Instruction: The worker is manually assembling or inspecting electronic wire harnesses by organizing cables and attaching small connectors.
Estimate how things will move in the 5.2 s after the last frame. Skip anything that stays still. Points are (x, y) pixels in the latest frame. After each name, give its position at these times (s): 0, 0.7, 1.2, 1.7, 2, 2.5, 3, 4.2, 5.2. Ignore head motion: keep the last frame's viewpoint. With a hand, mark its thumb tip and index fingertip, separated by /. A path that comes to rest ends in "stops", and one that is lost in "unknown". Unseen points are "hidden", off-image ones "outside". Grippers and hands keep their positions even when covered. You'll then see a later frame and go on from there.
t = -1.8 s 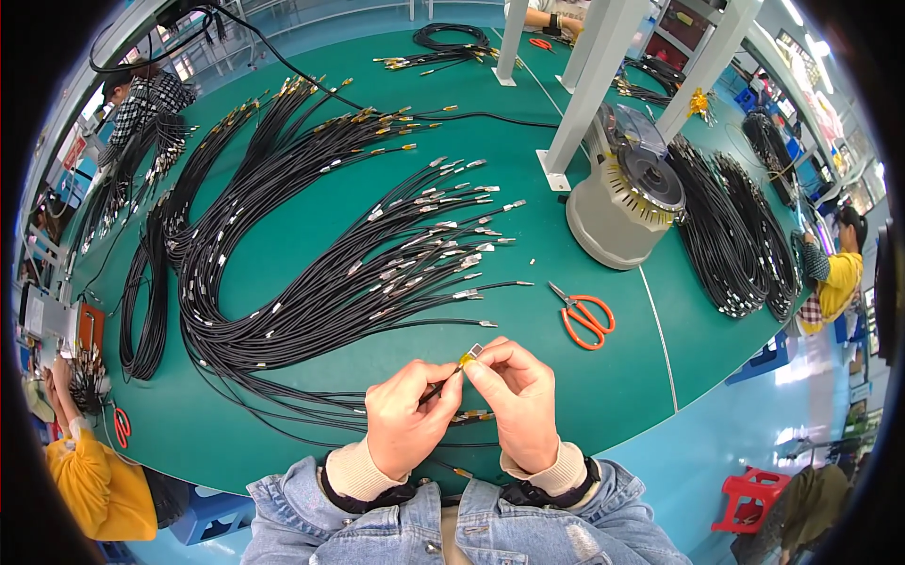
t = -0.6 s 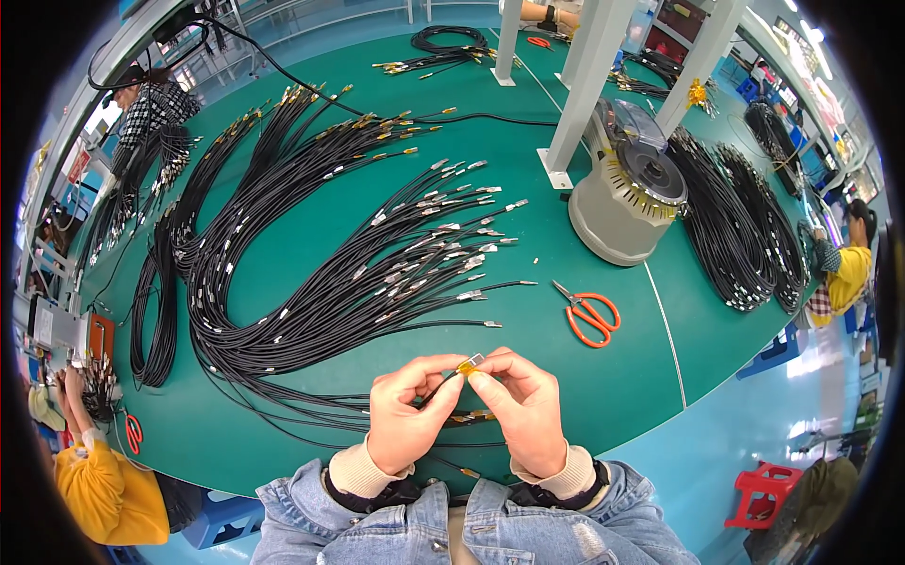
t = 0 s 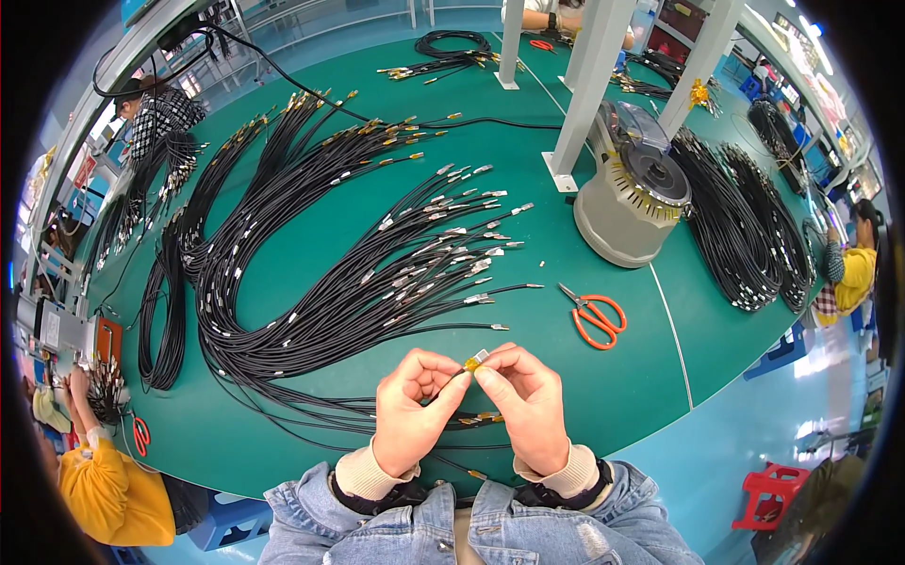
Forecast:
black cable with metal connector: (462, 369) (465, 372) (468, 373) (471, 378) (480, 378) (502, 400) (498, 396) hidden hidden
black cable with metal connector: (485, 326) (485, 326) (485, 326) (485, 326) (485, 326) (485, 326) (491, 350) (466, 363) (466, 369)
piece of yellow tape: (472, 364) (472, 369) (475, 369) (479, 374) (487, 374) (516, 395) (510, 392) hidden hidden
left hand: (464, 376)/(456, 369) (458, 374)/(457, 378) (457, 370)/(462, 385) (463, 372)/(476, 388) (480, 382)/(492, 392) (462, 354)/(464, 330) (478, 355)/(475, 348) (465, 374)/(461, 364) (468, 376)/(463, 365)
right hand: (479, 376)/(478, 369) (478, 376)/(477, 374) (480, 375)/(478, 373) (488, 370)/(481, 358) (493, 379)/(486, 374) (527, 394)/(525, 387) (669, 270)/(662, 266) (487, 375)/(489, 374) (479, 370)/(480, 369)

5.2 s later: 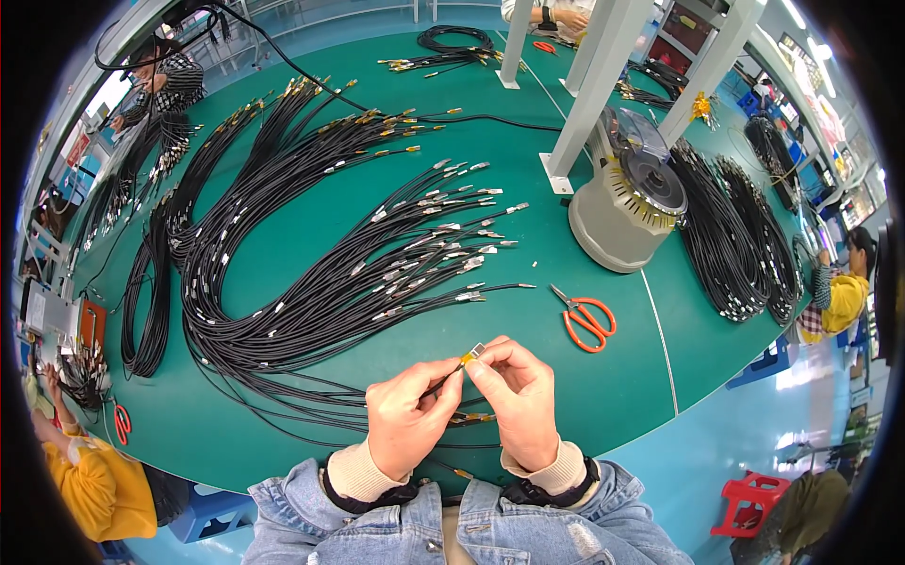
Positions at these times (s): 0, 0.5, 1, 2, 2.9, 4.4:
black cable with metal connector: (458, 367) (461, 369) (458, 367) (453, 362) (456, 367) (479, 382)
piece of yellow tape: (467, 359) (470, 360) (464, 364) (459, 359) (462, 363) (487, 379)
left hand: (458, 374)/(454, 363) (459, 378)/(458, 352) (458, 375)/(459, 351) (453, 367)/(451, 356) (448, 367)/(454, 377) (477, 390)/(470, 379)
right hand: (469, 368)/(471, 367) (470, 369)/(473, 370) (471, 374)/(468, 371) (467, 373)/(467, 364) (468, 371)/(468, 371) (494, 379)/(485, 373)

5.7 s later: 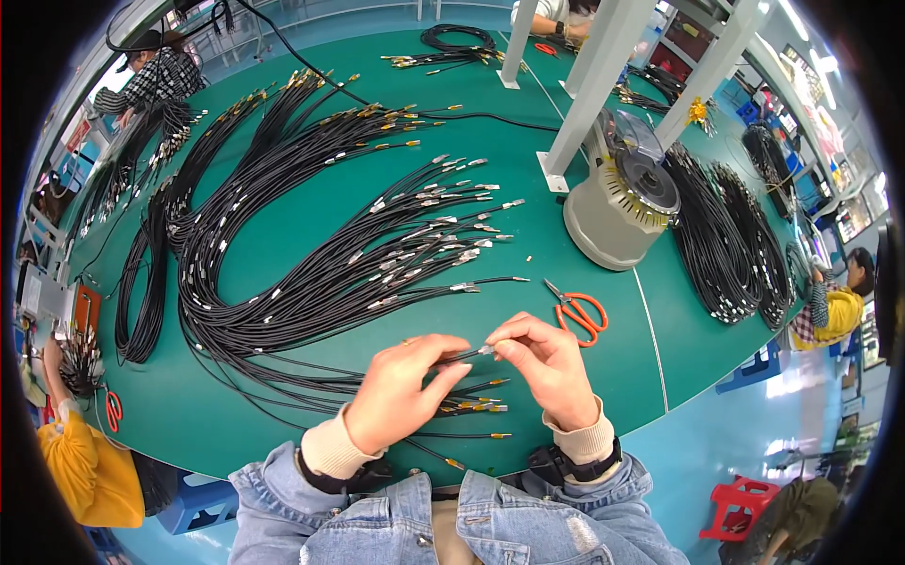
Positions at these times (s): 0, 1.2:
black cable with metal connector: (472, 353) (424, 328)
orange-handled scissors: (575, 312) (543, 324)
left hand: (454, 367)/(453, 354) (422, 342)/(429, 336)
right hand: (498, 347)/(490, 339) (543, 329)/(541, 291)

